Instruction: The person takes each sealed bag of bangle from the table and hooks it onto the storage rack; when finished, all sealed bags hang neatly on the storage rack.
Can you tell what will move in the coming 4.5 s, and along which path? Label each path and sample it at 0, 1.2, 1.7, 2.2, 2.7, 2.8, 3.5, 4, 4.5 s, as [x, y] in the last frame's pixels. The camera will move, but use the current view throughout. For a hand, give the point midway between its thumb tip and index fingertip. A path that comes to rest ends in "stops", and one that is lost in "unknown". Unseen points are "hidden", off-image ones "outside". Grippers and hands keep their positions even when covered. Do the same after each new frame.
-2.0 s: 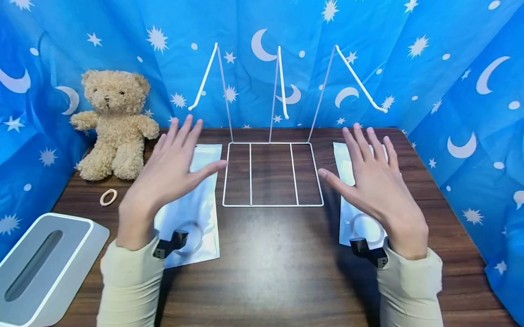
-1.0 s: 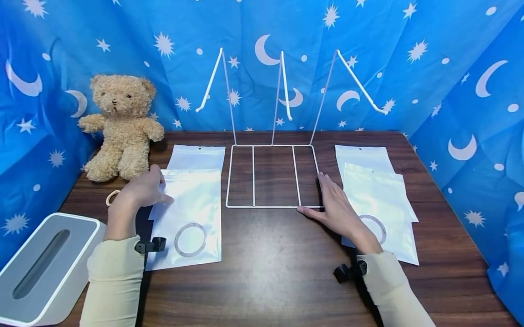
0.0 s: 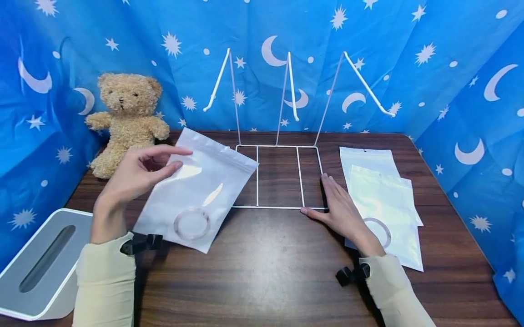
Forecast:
sealed bag with gray-brown bangle: [196, 189] [198, 159] [205, 154] [233, 109] [232, 106] [231, 104] [235, 91] stops
left hand: [186, 160] [163, 132] [172, 123] [202, 85] [204, 85] [203, 88] [184, 167] [188, 173] [187, 173]

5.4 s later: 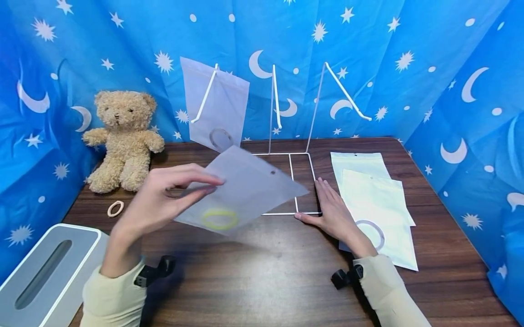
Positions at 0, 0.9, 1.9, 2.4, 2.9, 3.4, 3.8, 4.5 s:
sealed bag with yellow bangle: [239, 191] [263, 169] [268, 127] [267, 122] [267, 114] stops
left hand: [219, 189] [236, 163] [252, 121] [253, 114] [238, 124] [232, 181] [236, 188] [240, 194]

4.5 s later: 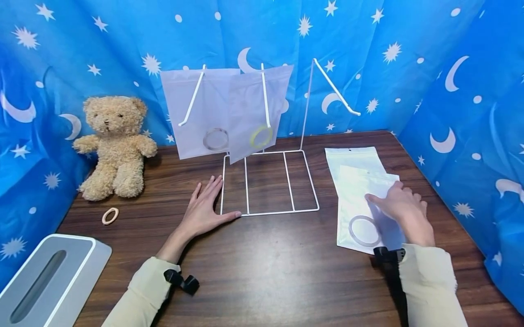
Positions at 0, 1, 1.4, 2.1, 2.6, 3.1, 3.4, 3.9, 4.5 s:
sealed bag with brown bangle: [368, 209] [367, 176] [369, 162] [362, 159] [337, 151] [308, 118] [300, 117] [300, 110] [300, 110]
right hand: [385, 189] [400, 158] [409, 143] [399, 144] [376, 134] [348, 103] [346, 103] [384, 112] [380, 179]

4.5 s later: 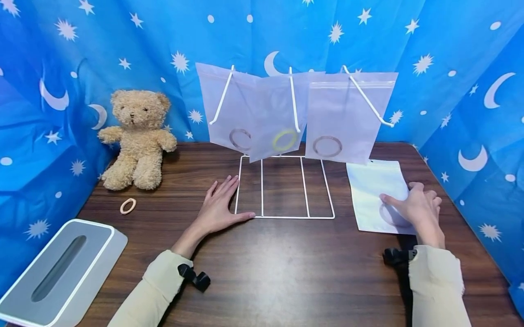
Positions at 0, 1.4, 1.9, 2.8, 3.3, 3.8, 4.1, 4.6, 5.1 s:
sealed bag with gray-brown bangle: [379, 194] [427, 179] [396, 178] [318, 176] [305, 175] [303, 175] [301, 173] [293, 145] hidden
right hand: [401, 190] [436, 170] unknown

